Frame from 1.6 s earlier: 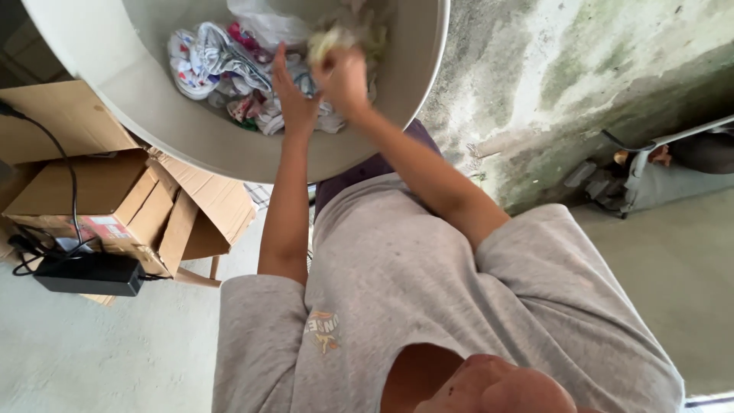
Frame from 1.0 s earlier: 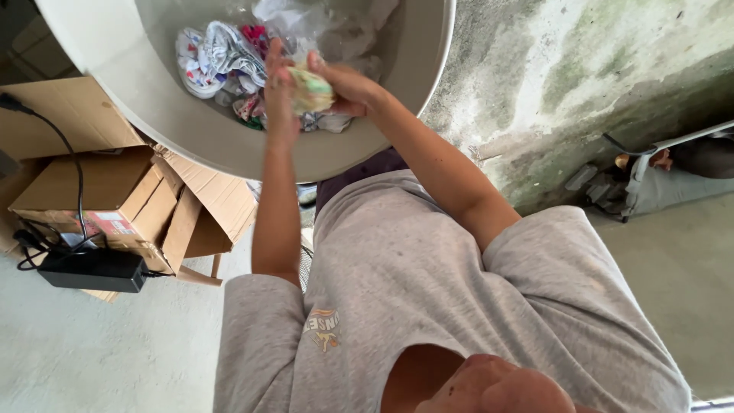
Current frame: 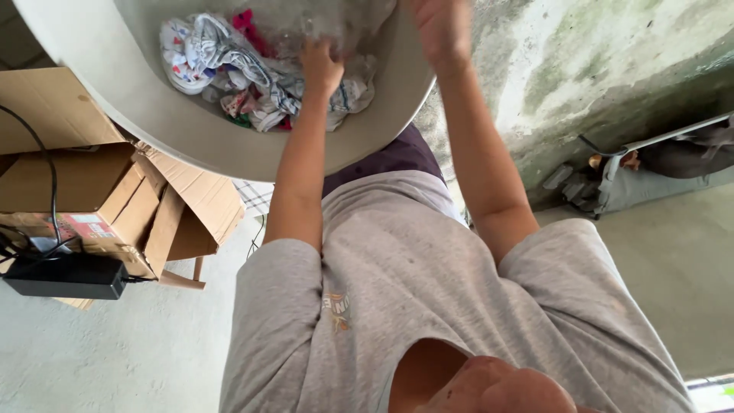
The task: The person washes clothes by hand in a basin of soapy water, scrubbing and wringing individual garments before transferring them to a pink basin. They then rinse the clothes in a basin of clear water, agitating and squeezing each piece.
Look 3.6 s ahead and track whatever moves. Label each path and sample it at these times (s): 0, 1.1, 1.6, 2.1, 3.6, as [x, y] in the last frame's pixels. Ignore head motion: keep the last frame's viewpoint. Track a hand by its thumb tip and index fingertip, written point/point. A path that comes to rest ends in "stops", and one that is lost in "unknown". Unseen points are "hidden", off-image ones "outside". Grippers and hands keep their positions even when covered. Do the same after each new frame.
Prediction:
grey-blue patterned garment: [243, 61] [243, 61] [273, 99] [268, 91] hidden
bright pink-red cloth: [249, 30] [249, 30] [249, 30] [249, 30] [322, 36]
left hand: [348, 51]/[330, 34] [311, 19]/[320, 29] [348, 1]/outside [280, 58]/[295, 40] [325, 48]/[317, 30]

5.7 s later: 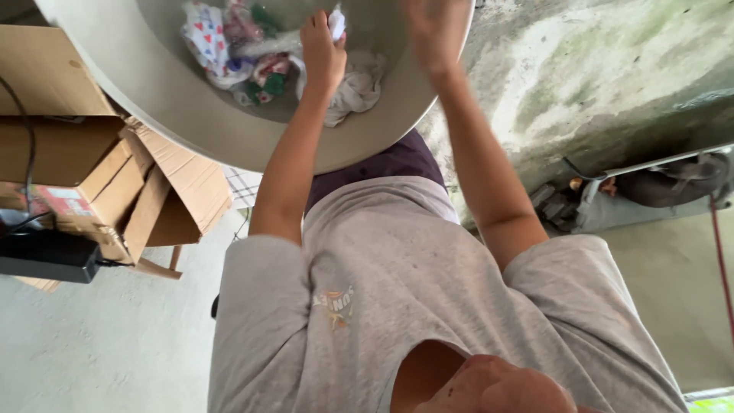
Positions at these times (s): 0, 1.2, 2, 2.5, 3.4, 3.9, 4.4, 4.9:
white garment with purple trim: [307, 40] [368, 13] [363, 35] [335, 64] [387, 36] hidden hidden hidden
white garment with red and blue print: [211, 44] [211, 44] [211, 44] [211, 44] [230, 9] [345, 31] [314, 60] [325, 35]
left hand: [340, 42]/[327, 21] [330, 11]/outside [317, 23]/[323, 5] [295, 50]/[322, 35] [305, 10]/outside [372, 58]/[352, 50] [285, 44]/[307, 25] outside
right hand: outside/[390, 8] [402, 25]/outside [394, 47]/[378, 17] [324, 43]/[325, 31] [403, 26]/[417, 19] [372, 4]/outside [322, 55]/[331, 36] [306, 53]/[314, 41]

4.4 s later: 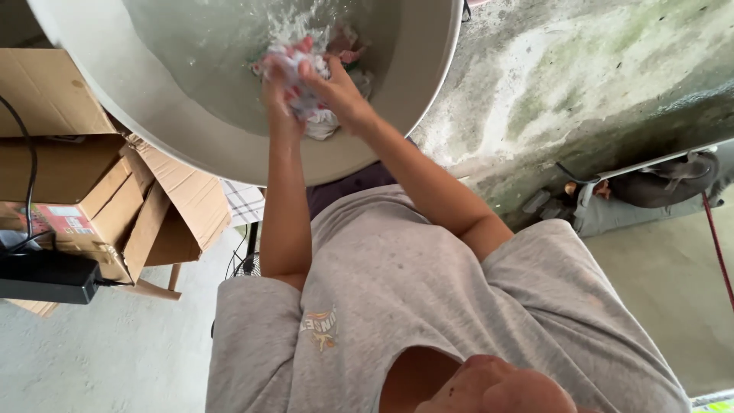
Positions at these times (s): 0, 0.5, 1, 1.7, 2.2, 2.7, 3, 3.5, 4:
white garment with red and blue print: [298, 76] [309, 51] hidden hidden hidden hidden hidden hidden hidden
pink and green patterned cloth: [342, 48] [342, 48] [342, 48] [326, 67] [335, 31] hidden hidden hidden hidden
white garment with yellow trim: [322, 119] [322, 119] [322, 119] [322, 119] [322, 119] [340, 53] [282, 23] [275, 32] [284, 23]
left hand: [265, 62]/[287, 42] [310, 2]/[314, 15] [340, 46]/[325, 38] [337, 34]/[321, 38] unknown
right hand: [304, 70]/[313, 52] [289, 70]/[296, 58] [380, 39]/[380, 29] [311, 71]/[310, 58] [325, 48]/[333, 44] [362, 26]/[357, 30] unknown

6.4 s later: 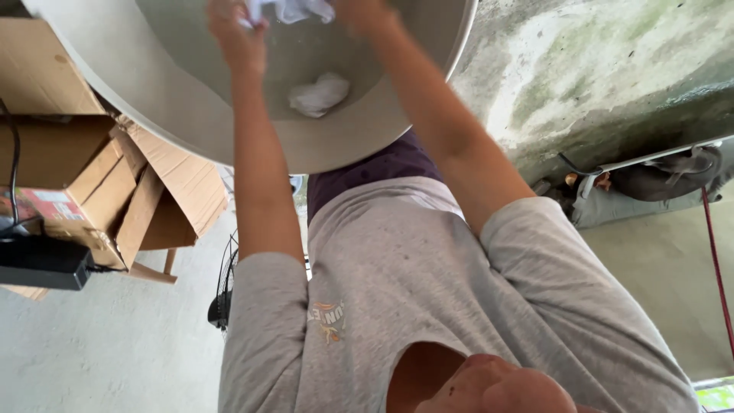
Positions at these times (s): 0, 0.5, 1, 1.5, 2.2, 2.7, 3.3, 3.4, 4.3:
plain white garment: [291, 10] [352, 56] [313, 70] [294, 97] [306, 99] hidden hidden hidden hidden
small white cloth: [319, 94] [319, 94] hidden hidden hidden [301, 112] [330, 50] [329, 61] [457, 8]
left hand: [261, 24]/[244, 13] [314, 85]/[322, 63] [273, 40]/[276, 29] [239, 78]/[271, 56] [311, 50]/[293, 38] [286, 44]/[264, 30] [295, 29]/[306, 20] [289, 30]/[312, 15] [281, 28]/[264, 13]

